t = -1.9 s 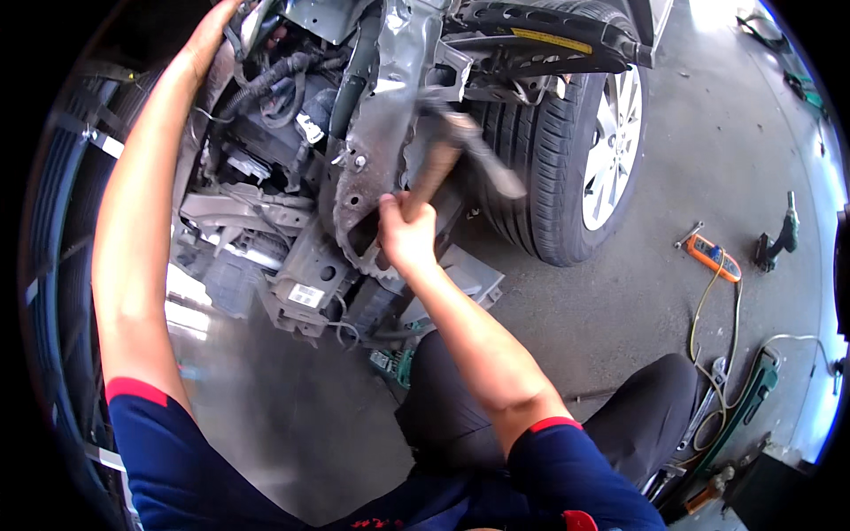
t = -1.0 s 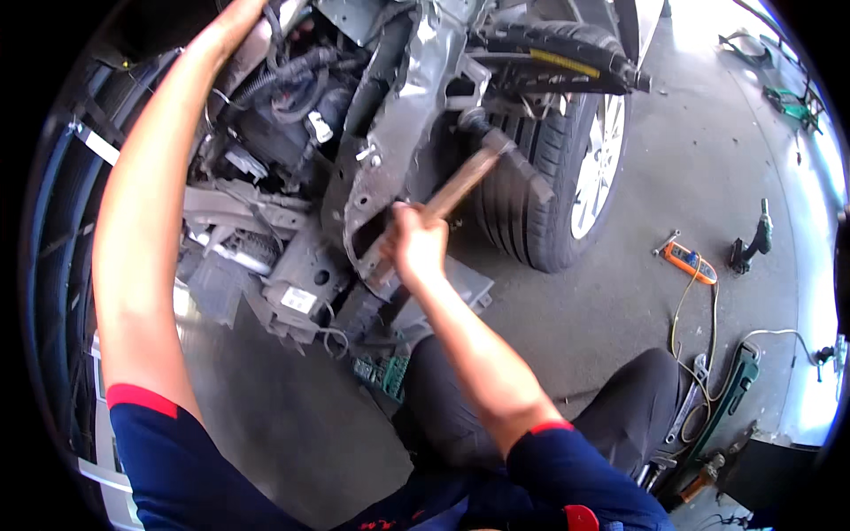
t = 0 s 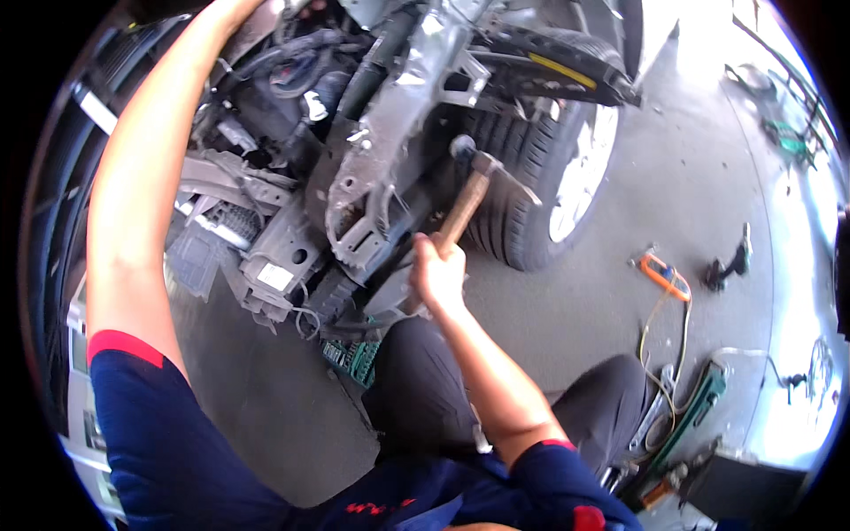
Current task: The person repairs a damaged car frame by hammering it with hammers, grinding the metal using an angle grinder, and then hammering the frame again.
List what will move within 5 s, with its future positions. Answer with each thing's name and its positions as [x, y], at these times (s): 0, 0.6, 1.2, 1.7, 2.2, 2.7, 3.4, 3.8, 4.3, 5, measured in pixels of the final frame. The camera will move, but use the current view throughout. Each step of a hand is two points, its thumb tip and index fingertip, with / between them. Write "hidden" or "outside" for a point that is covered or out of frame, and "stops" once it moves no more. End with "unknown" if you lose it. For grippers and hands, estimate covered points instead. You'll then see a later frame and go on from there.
wooden-handled body hammer: [460, 215] [601, 340] [568, 354] [571, 347] [553, 371] [523, 370] [538, 359] [528, 367] [548, 372] [440, 189]
dark-handled short sledgehammer: hidden [516, 432] [516, 432] [516, 432] [516, 432] [516, 432] [502, 437] [493, 439] [512, 422] [548, 389]
left hand: outside outside outside outside [558, 334]/[554, 348] [556, 362]/[549, 366] [566, 341]/[562, 345] [561, 352]/[555, 354] [581, 366]/[574, 367] [456, 200]/[441, 181]
right hand: [424, 234]/[423, 251] [586, 339]/[587, 342] [561, 348]/[563, 354] [567, 340]/[561, 347] [541, 368]/[541, 364] [498, 423]/[505, 423] [488, 452]/[494, 458] [484, 427]/[483, 443] [500, 414]/[512, 422] [552, 370]/[550, 374]

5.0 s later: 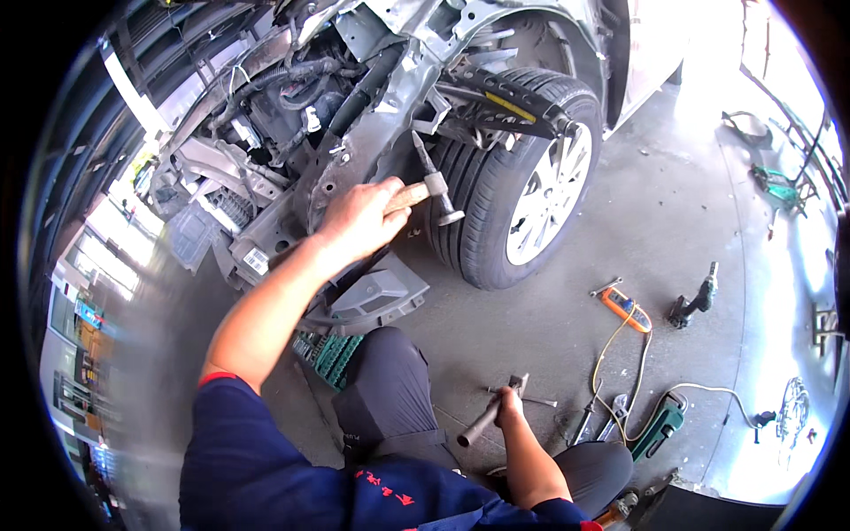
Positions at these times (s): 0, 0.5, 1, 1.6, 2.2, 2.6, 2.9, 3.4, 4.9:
wooden-handled body hammer: [396, 200] [374, 148] [401, 170] [401, 169] [400, 175] [398, 169] [398, 169] [409, 173] [406, 172]
dark-handled short sledgehammer: [498, 405] [573, 331] [543, 322] [464, 229] [555, 317] [583, 329] [649, 370] [590, 336] [584, 338]
left hand: [407, 211]/[398, 194] [383, 158]/[367, 145] [419, 167]/[399, 166] [416, 159]/[402, 157] [421, 164]/[406, 164] [418, 161]/[406, 160] [421, 159]/[408, 159] [425, 165]/[414, 163] [423, 167]/[416, 166]
right hand: [503, 387]/[501, 390] [566, 326]/[558, 304] [515, 327]/[532, 318] [445, 231]/[453, 239] [524, 282]/[516, 275] [562, 308]/[564, 309] [682, 411]/[678, 391] [594, 313]/[590, 318] [564, 318]/[568, 325]

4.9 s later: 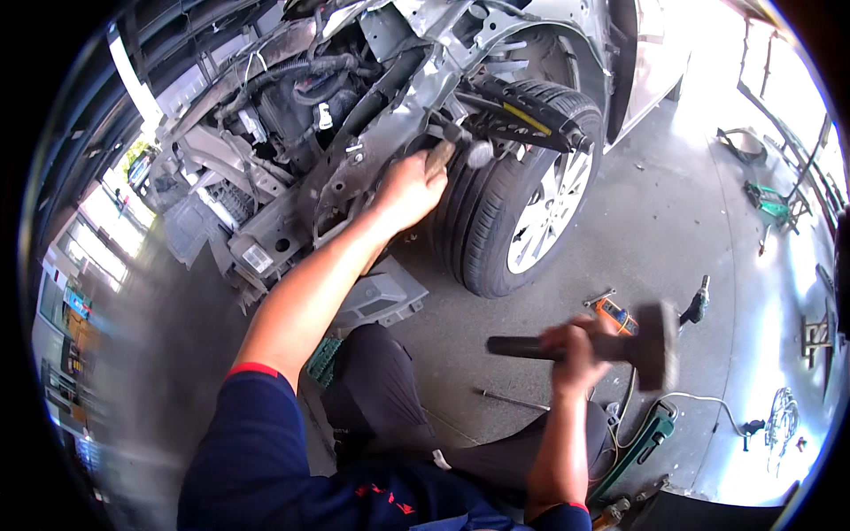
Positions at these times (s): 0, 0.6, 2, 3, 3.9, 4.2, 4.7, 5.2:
wooden-handled body hammer: [425, 175] [440, 168] [391, 127] [416, 134] [387, 138] [383, 137] [353, 194] [346, 150]
dark-handled short sledgehammer: [594, 346] [492, 229] [615, 322] [538, 289] [662, 422] [571, 334] [551, 366] [543, 339]
left hand: [443, 171]/[435, 170] [450, 170]/[442, 168] [400, 140]/[386, 127] [406, 150]/[396, 141] [394, 152]/[385, 141] [397, 148]/[387, 136] [375, 203]/[370, 189] [370, 165]/[365, 150]
right hand: [576, 326]/[579, 333] [481, 238]/[478, 252] [604, 316]/[604, 287] [527, 290]/[534, 284] [679, 422]/[679, 421] [531, 295]/[543, 301] [541, 356]/[542, 360] [519, 324]/[527, 328]

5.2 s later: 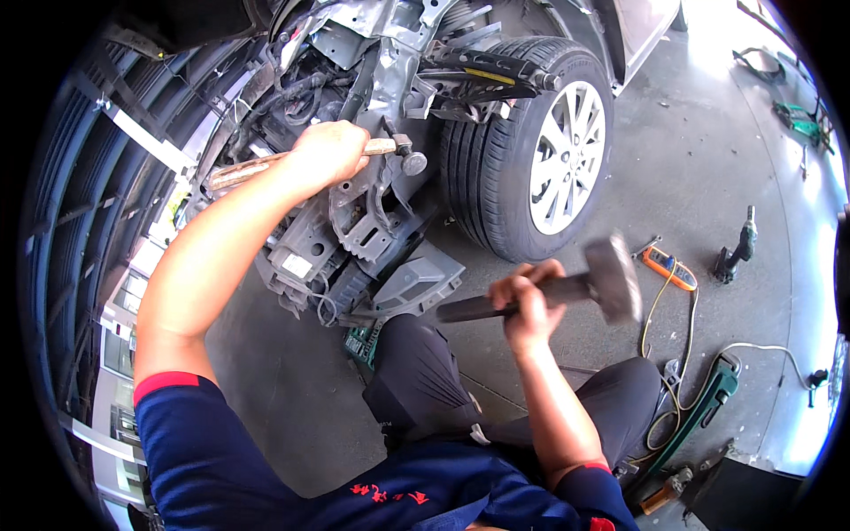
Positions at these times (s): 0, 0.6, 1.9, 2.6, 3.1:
wooden-handled body hammer: [335, 155] [337, 156] [360, 181] [322, 141] [326, 145]
dark-handled short sledgehammer: [551, 292] [593, 321] [504, 284] [505, 274] [538, 251]
left hand: [359, 162]/[353, 151] [362, 161]/[352, 152] [384, 191]/[377, 182] [350, 146]/[342, 135] [349, 151]/[340, 142]
right hand: [521, 280]/[533, 283] [568, 291]/[582, 294] [483, 275]/[489, 276] [480, 268]/[487, 271] [497, 241]/[510, 244]

